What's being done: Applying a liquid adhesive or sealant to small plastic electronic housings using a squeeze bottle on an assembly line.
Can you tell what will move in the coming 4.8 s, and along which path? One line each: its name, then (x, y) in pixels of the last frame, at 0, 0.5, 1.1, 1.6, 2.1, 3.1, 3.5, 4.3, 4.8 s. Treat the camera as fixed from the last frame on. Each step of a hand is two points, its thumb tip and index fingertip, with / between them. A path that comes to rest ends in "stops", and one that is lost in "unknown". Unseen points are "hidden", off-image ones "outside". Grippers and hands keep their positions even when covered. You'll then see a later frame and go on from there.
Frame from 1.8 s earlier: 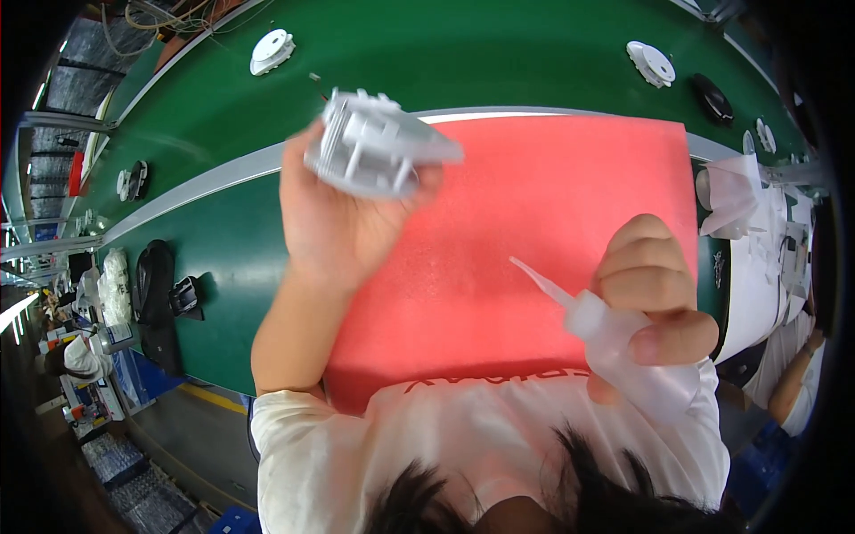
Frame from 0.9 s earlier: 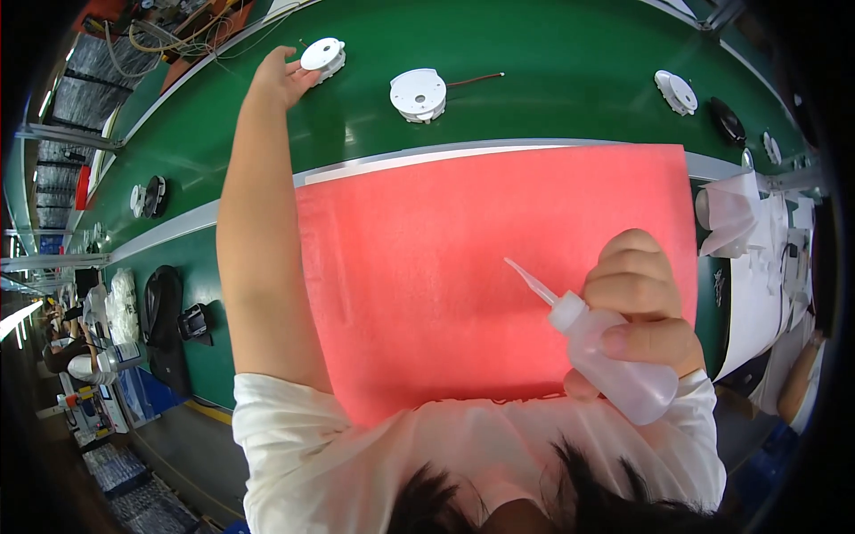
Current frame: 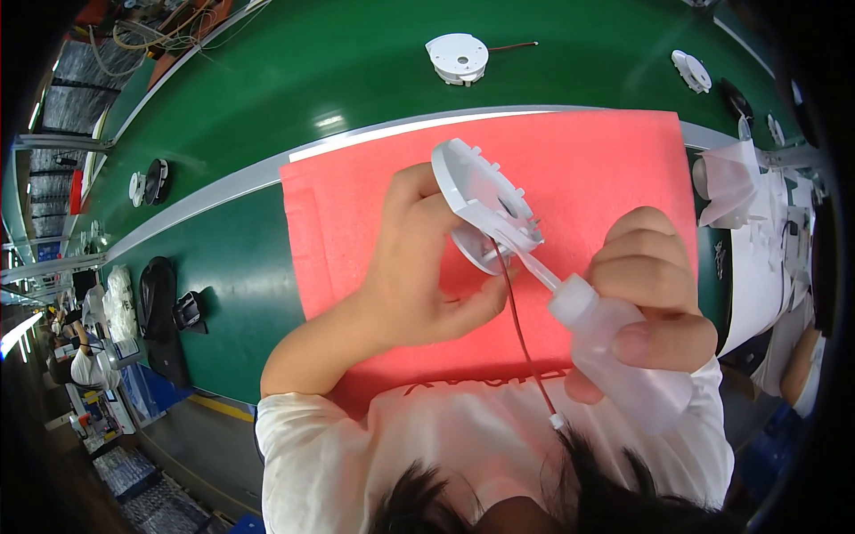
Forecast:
translucent squeeze bottle: (620, 352) (618, 352) (606, 344) (625, 371) (629, 387) (592, 347) (611, 373) (632, 371) (635, 356)
white plastic housing with wire: (485, 203) (494, 210) (468, 201) (460, 214) (459, 227) (424, 211) (419, 224) (387, 56) (417, 42)
left hand: (486, 261)/(498, 194) (500, 273)/(517, 211) (493, 267)/(476, 192) (476, 284)/(447, 173) (378, 195)/(459, 183) (366, 171)/(468, 179) (352, 178)/(464, 169) (422, 76)/(395, 40) (180, 115)/(180, 129)
right hand: (558, 403)/(622, 336) (555, 396)/(618, 336) (550, 359)/(604, 332) (563, 403)/(627, 366) (574, 432)/(639, 394) (544, 373)/(592, 346) (556, 391)/(613, 367) (568, 400)/(625, 358) (563, 417)/(633, 333)

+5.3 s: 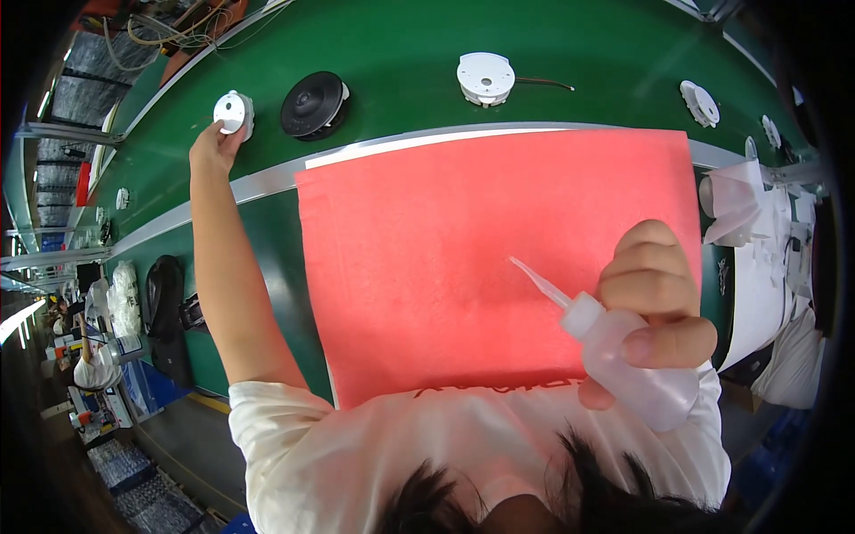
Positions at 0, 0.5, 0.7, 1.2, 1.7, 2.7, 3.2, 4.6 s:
translucent squeeze bottle: (632, 360) (642, 202) (662, 200) (650, 320) (627, 343) (614, 353) (629, 349) (607, 309)
white plastic housing with wire: (234, 113) (318, 142) (369, 144) (468, 200) (495, 223) (487, 228) (486, 226) (496, 237)
left hand: (216, 118)/(220, 121) (282, 137)/(297, 130) (397, 179)/(338, 154) (484, 266)/(469, 230) (506, 283)/(502, 260) (496, 291)/(491, 270) (503, 293)/(474, 257) (448, 227)/(483, 201)
right hand: (566, 415)/(630, 344) (645, 268)/(598, 129) (665, 268)/(615, 102) (624, 401)/(652, 265) (569, 420)/(626, 321) (573, 420)/(616, 328) (592, 416)/(634, 327) (581, 365)/(607, 295)

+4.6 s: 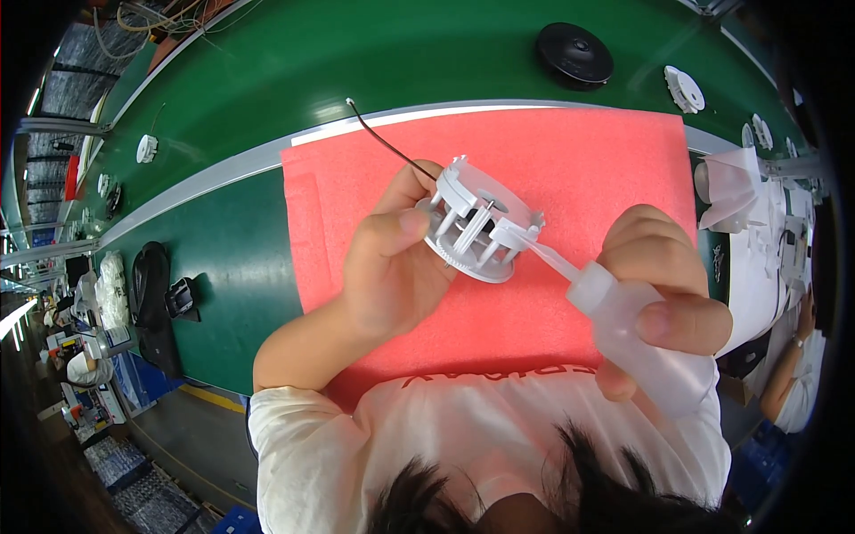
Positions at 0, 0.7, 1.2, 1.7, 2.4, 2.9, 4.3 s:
translucent squeeze bottle: (641, 339) (691, 523) (633, 351) (657, 505) (607, 127) (690, 138) hidden
white plastic housing with wire: (480, 220) (396, 245) (432, 223) (358, 310) (309, 32) outside outside
white plastic housing with wire: (147, 148) (147, 148) (147, 148) (147, 148) (147, 148) (215, 84) (609, 263)
left hand: (406, 205)/(462, 171) (261, 196)/(404, 152) (329, 189)/(443, 167) (243, 238)/(365, 199) (340, 38)/(313, 23) (214, 59)/(190, 73) (596, 440)/(684, 311)
right hand: (593, 414)/(647, 320) outside/(713, 521) (592, 412)/(640, 341) outside/(668, 505) (591, 154)/(573, 72) (679, 167)/(649, 91) unknown

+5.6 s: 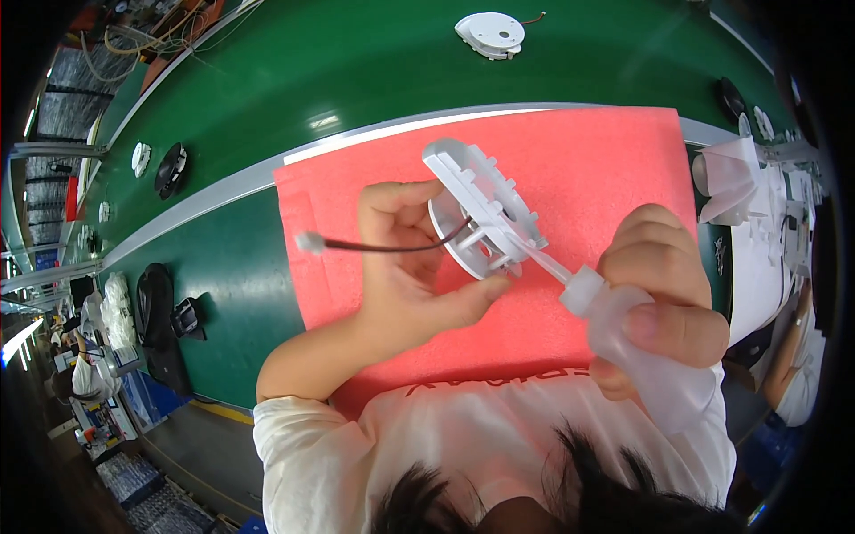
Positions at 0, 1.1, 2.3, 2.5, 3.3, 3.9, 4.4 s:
translucent squeeze bottle: (639, 347) (630, 393) (633, 388) (632, 376) (624, 375) (618, 339) (607, 374)
white plastic housing with wire: (482, 208) (503, 265) (501, 258) (492, 248) (521, 290) (504, 246) (386, 220)
left hand: (499, 287)/(433, 186) (505, 311)/(457, 228) (498, 311)/(460, 219) (430, 231)/(476, 205) (404, 223)/(522, 249) (400, 201)/(507, 212) (326, 177)/(443, 161)
right hand: (578, 384)/(636, 320) (584, 435)/(639, 393) (583, 427)/(643, 388) (584, 425)/(646, 379) (584, 408)/(628, 376) (572, 360)/(618, 338) (555, 411)/(608, 374)

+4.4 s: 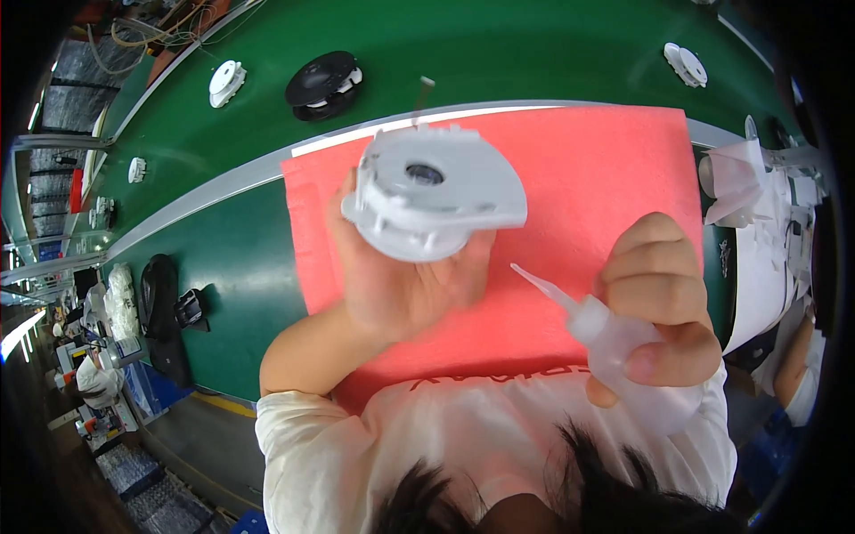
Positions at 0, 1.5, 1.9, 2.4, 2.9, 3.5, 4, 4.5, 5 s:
translucent squeeze bottle: (633, 362) (642, 274) (611, 296) (608, 283) (600, 287) (606, 292) (608, 305) (602, 298) (594, 301)
white plastic housing with wire: (434, 190) (556, 63) stops
white plastic housing with wire: (227, 83) (398, 89) (498, 172) (510, 181) (491, 174) (494, 173) (482, 181) (492, 191) (472, 191)
left hand: (351, 159)/(471, 146) (393, 104)/(372, 91) (494, 223)/(495, 180) (510, 234)/(509, 188) (493, 228)/(486, 189) (483, 211)/(466, 160) (413, 148)/(492, 162) (423, 151)/(497, 164) (405, 150)/(501, 175)
right hand: (579, 400)/(636, 360) (603, 331)/(651, 256) (558, 350)/(619, 288) (563, 334)/(611, 278) (545, 323)/(598, 281) (564, 331)/(607, 291) (570, 350)/(617, 318) (562, 339)/(603, 307) (556, 336)/(597, 309)

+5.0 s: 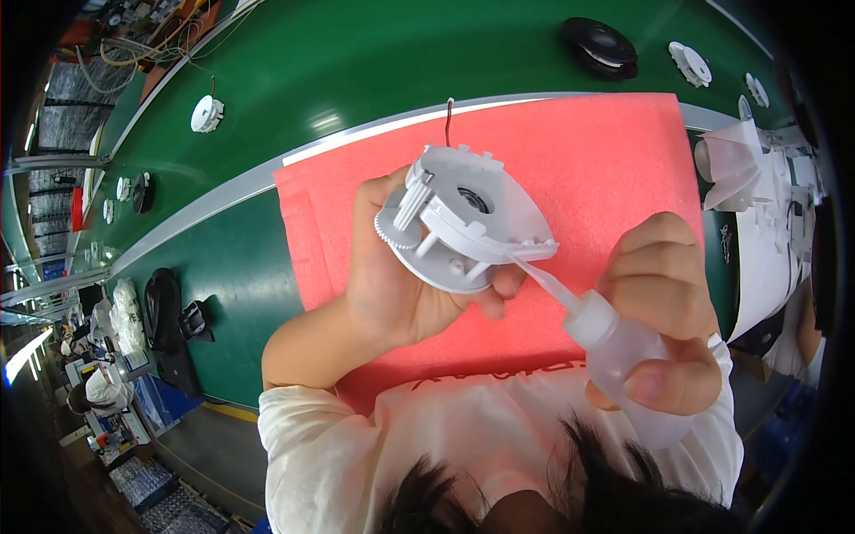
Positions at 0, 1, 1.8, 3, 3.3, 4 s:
translucent squeeze bottle: (629, 367) (647, 365) (669, 348) (671, 329) (664, 334) (648, 357)
white plastic housing with wire: (461, 218) (401, 97) outside stops
white plastic housing with wire: (207, 113) (207, 113) (259, 75) (529, 184) (521, 183) (509, 180)
left hand: (378, 156)/(504, 183) (332, 70)/(396, 54) (269, 52)/(245, 68) (525, 268)/(480, 158) (524, 274)/(476, 161) (511, 266)/(446, 152)
right hand: (575, 402)/(635, 391) (588, 413)/(658, 368) (594, 404)/(677, 352) (601, 380)/(683, 324) (591, 384)/(678, 341) (584, 373)/(655, 370)

